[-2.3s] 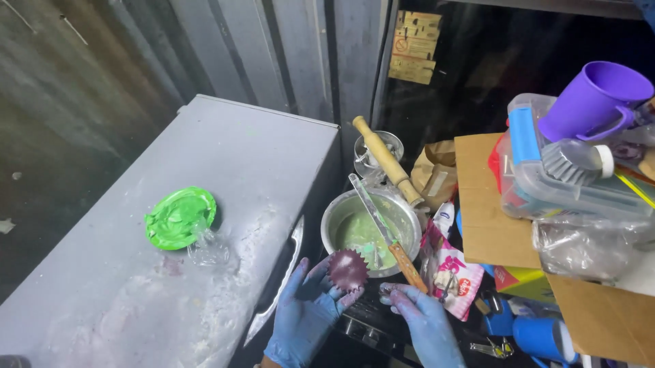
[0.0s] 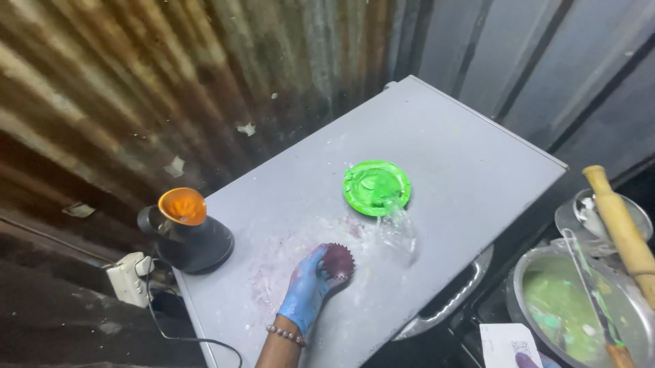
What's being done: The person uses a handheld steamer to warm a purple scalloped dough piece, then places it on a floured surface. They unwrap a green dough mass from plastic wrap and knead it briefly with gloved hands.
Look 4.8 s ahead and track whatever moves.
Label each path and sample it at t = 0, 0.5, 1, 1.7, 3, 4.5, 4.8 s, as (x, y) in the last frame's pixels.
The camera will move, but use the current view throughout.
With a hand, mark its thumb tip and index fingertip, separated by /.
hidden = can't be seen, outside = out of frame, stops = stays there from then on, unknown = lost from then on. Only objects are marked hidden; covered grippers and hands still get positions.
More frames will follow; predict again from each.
purple scalloped dough piece: (338, 263) (322, 264) (329, 260) (375, 268) (487, 311) (397, 296) (432, 293)
folded white QR code card: hidden hidden (495, 329) (444, 222) stops
cream dough lump: hidden hidden hidden hidden outside (470, 202) (470, 202)
left hand: (326, 248)/(333, 247) (318, 247)/(325, 247) (294, 253)/(318, 250) (338, 254)/(368, 251) (456, 283)/(475, 288) (364, 279)/(390, 276) (399, 269)/(423, 271)

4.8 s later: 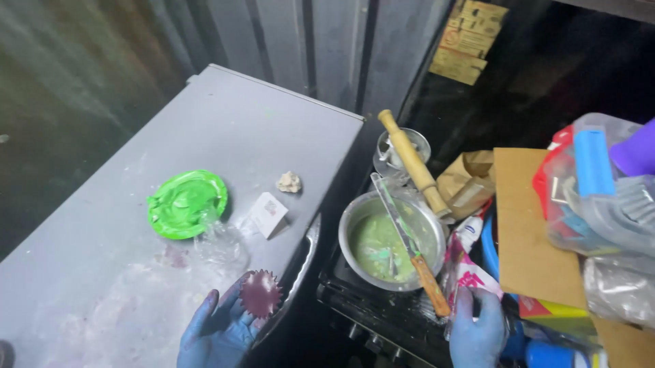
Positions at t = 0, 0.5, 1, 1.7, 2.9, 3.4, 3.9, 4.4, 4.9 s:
purple scalloped dough piece: (261, 294) (303, 300) (277, 306) (255, 303) (328, 305) (310, 305) (167, 312) outside outside
pink icing sugar packet: (469, 271) (469, 271) (469, 271) (469, 271) (467, 283) (412, 280) (327, 277) (108, 302) (163, 257)
left hand: (215, 290)/(251, 275) (262, 292)/(291, 281) (233, 304)/(266, 287) (211, 302)/(245, 286) (290, 293)/(318, 284) (268, 294)/(300, 284) (104, 333)/(147, 301) outside outside
right hand: (464, 291)/(469, 292) (461, 301)/(461, 297) (428, 265)/(433, 256) (340, 191)/(336, 184) (476, 314)/(464, 306) unknown

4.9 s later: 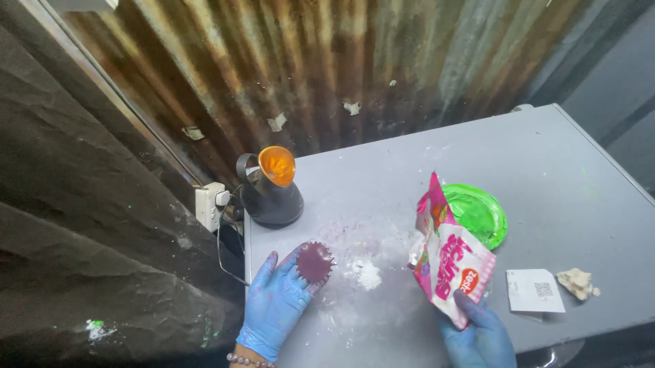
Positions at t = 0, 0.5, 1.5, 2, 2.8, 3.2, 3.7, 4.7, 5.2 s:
purple scalloped dough piece: (314, 263) (333, 272) (308, 280) (308, 284) (312, 281) (320, 278) (341, 279) (372, 277) (378, 279)
pink icing sugar packet: (450, 256) (507, 223) (572, 207) stops
left hand: (274, 256)/(307, 246) (287, 264)/(318, 253) (264, 279)/(296, 262) (265, 283)/(296, 265) (272, 280)/(300, 264) (279, 274)/(308, 260) (311, 265)/(333, 259) (357, 258)/(363, 255) (322, 266)/(315, 253)
right hand: (458, 292)/(456, 269) (503, 277)/(486, 253) (540, 233)/(548, 217) (345, 343)/(351, 286) (351, 329)/(359, 276) (338, 336)/(346, 278) (383, 298)/(382, 270) (410, 266)/(400, 262) (425, 269)/(418, 254)

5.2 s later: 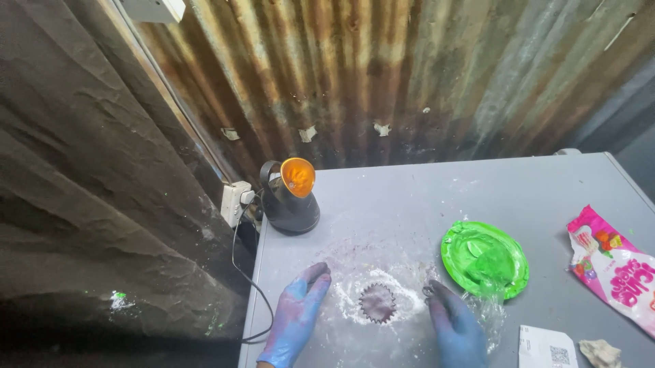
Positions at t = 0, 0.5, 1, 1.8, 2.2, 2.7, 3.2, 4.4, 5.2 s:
green dough in plastic wrap: (488, 284) (488, 284) (488, 284) (483, 282) (506, 263) (540, 280) (524, 283) (540, 291) (526, 292)
left hand: (326, 277)/(323, 262) (329, 284)/(334, 273) (396, 303)/(407, 296) (439, 337)/(449, 340) (474, 276)/(462, 241) (525, 290)/(510, 265) (499, 279)/(487, 257) (522, 317)/(514, 304) (516, 319)/(503, 302)
right hand: (430, 301)/(427, 284) (442, 324)/(437, 304) (556, 345)/(563, 330) (486, 297)/(492, 295) (544, 248)/(534, 245) (576, 267)/(577, 263) (608, 307)/(613, 286) (518, 302)/(520, 300) (520, 313)/(506, 295)

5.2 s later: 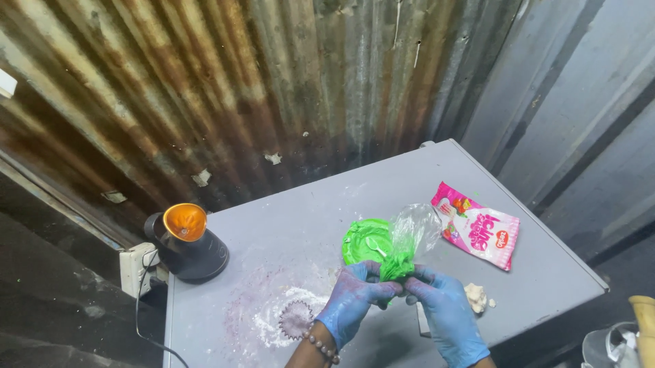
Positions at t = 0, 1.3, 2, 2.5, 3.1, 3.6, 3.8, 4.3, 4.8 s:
green dough in plastic wrap: (398, 264) (387, 268) (386, 265) (382, 267) (372, 259) (363, 261) (362, 260) (361, 261) (359, 251)
left hand: (400, 289)/(391, 279) (389, 264)/(389, 261) (383, 259)/(375, 261) (388, 258)/(379, 262) (375, 254)/(375, 251) (384, 271)/(386, 263) (385, 270)/(386, 260) (383, 268)/(385, 259) (374, 249)/(373, 250)
right hand: (408, 283)/(396, 272) (398, 273)/(391, 271) (397, 264)/(386, 264) (389, 273)/(390, 266) (387, 281)/(391, 256) (389, 269)/(385, 256) (387, 267)/(384, 254) (388, 264)/(385, 253) (389, 274)/(393, 258)

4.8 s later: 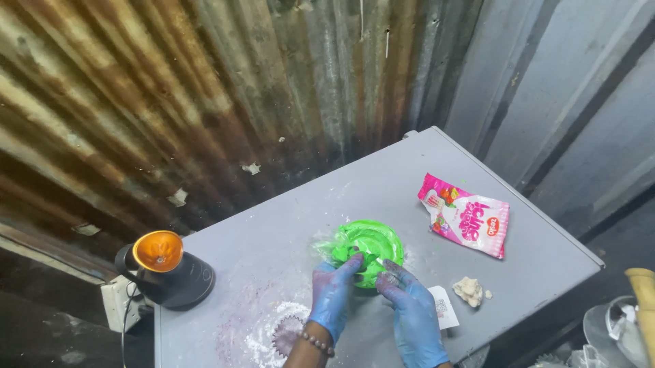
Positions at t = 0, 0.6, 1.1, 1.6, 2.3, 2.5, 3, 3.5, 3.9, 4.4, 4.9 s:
green dough in plastic wrap: (350, 256) (344, 236) stops
left hand: (363, 256)/(363, 255) (348, 241)/(335, 227) (398, 321)/(407, 313) outside outside unknown
right hand: (381, 280)/(384, 261) (470, 311)/(469, 294) outside outside unknown

